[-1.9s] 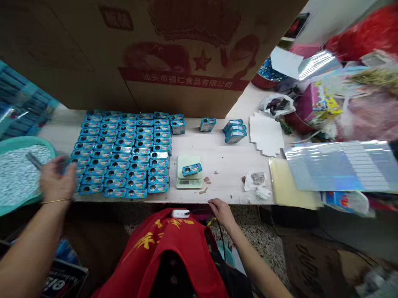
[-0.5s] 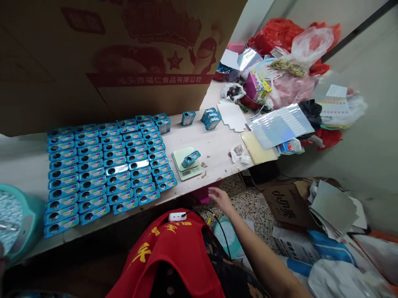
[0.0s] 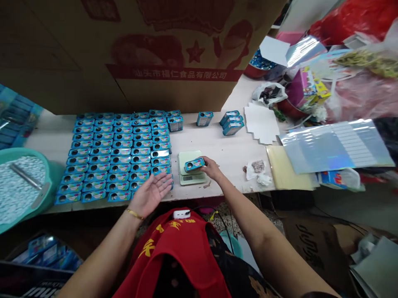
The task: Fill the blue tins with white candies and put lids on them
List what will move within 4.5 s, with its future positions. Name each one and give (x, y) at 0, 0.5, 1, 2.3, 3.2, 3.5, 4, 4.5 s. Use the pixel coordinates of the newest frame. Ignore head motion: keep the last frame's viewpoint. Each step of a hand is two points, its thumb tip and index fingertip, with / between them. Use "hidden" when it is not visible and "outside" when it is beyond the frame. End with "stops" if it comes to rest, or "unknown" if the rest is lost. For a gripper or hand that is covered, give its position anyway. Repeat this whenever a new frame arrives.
few white candies: hidden hidden (186, 172) (185, 206) (181, 200) (183, 203) (188, 208) (177, 202)
left hand: (156, 175)/(166, 173) (177, 165)/(184, 164) (186, 164)/(189, 163) (189, 209)/(193, 196) (185, 203)/(186, 194) (186, 203)/(191, 198) (191, 205)/(195, 192) (179, 200)/(181, 191)
right hand: (198, 167)/(197, 159) (201, 174)/(194, 165) (206, 172)/(197, 164) (191, 209)/(187, 209) (194, 162)/(189, 161) (196, 206)/(189, 206) (192, 205)/(186, 205) (199, 164)/(196, 156)

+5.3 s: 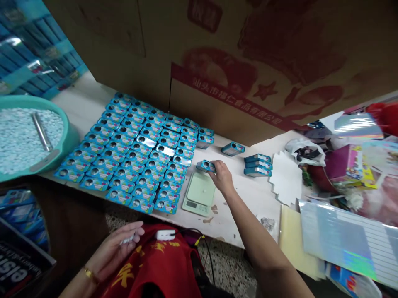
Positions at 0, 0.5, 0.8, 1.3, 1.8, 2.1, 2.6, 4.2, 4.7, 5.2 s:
blue candy tin: (206, 166) (203, 146) stops
blue candy tin: (233, 149) (232, 148) (229, 164) (213, 181) (229, 199) (216, 193) (206, 190) stops
few white candies: (128, 240) (129, 244) (143, 246) hidden hidden hidden hidden hidden hidden hidden
left hand: (137, 233)/(141, 223) (138, 238)/(141, 228) (154, 235)/(156, 228) (194, 226)/(192, 228) (209, 192)/(207, 189) (210, 151)/(206, 149) (204, 157)/(203, 156) (135, 195)/(143, 192) (6, 155)/outside unknown
right hand: (210, 171)/(209, 162) (236, 150)/(240, 139) (235, 167)/(236, 157) (222, 191)/(221, 177) (240, 209)/(241, 199) (228, 203)/(228, 190) (218, 199)/(216, 187) (215, 195)/(210, 191) unknown

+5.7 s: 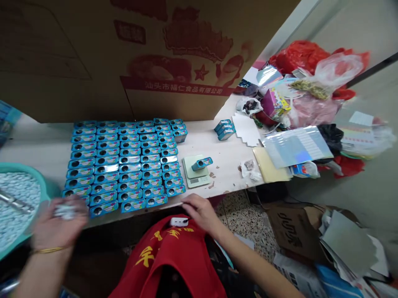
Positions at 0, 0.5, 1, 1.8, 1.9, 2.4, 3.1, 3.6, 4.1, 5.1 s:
handful of white candies: (65, 212) (195, 188) (195, 181) (203, 206) (204, 206) (206, 195) (202, 196) (203, 202) (207, 203) (207, 207)
left hand: (60, 204)/(72, 200) (193, 178)/(197, 175) (193, 174)/(196, 172) (203, 195)/(206, 194) (204, 194)/(207, 194) (206, 186)/(208, 185) (202, 187)/(204, 185) (203, 191)/(208, 190) (207, 193)/(210, 193) (209, 196)/(211, 198)
right hand: (186, 206)/(180, 203) (201, 186)/(195, 185) (205, 164)/(201, 164) (208, 203)/(203, 200) (209, 204)/(204, 202) (212, 190)/(207, 191) (212, 171)/(206, 172) (211, 203)/(203, 199) (213, 203)/(210, 203) (216, 200)/(212, 202)

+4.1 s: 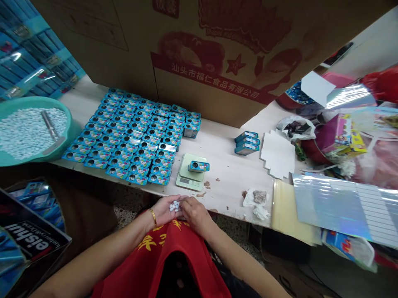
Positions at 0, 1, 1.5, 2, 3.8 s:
blue candy tin: (198, 166) (198, 166) (195, 164) (189, 132) (180, 135)
handful of white candies: (175, 206) (173, 209) (172, 203) (153, 198) hidden
left hand: (181, 197)/(185, 198) (182, 201)/(183, 204) (178, 193)/(182, 198) (161, 190)/(163, 191) (4, 157)/(8, 156)
right hand: (182, 210)/(179, 208) (183, 208)/(178, 207) (199, 177)/(197, 163) (197, 139)/(193, 131) (154, 203)/(156, 199)

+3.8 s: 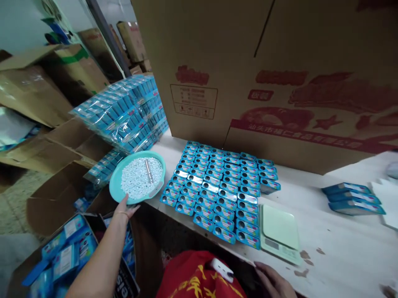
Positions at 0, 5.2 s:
left hand: (132, 195)/(131, 194) (316, 291)/(300, 275)
right hand: (260, 274)/(254, 267) outside

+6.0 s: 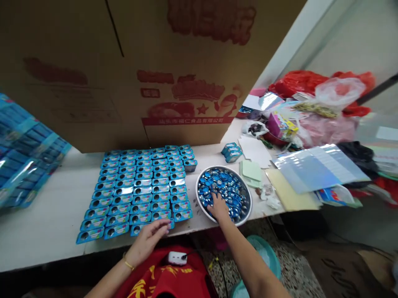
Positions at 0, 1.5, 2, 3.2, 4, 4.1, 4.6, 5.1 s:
handful of blue lids: hidden (180, 178) (163, 175) (168, 171) (168, 172) (170, 173) (165, 178) (164, 174)
left hand: (167, 228)/(171, 222) (180, 171)/(183, 172) (163, 168)/(166, 167) (168, 165)/(172, 164) (168, 166)/(170, 166) (170, 167)/(173, 166) (165, 170)/(170, 169) (164, 167)/(168, 165)
right hand: (208, 205)/(211, 193) (185, 172)/(181, 170) (182, 146)/(181, 145) (182, 151)/(181, 151) (171, 167)/(167, 168) (174, 163)/(171, 164) (187, 155)/(186, 156) (184, 159)/(182, 154)

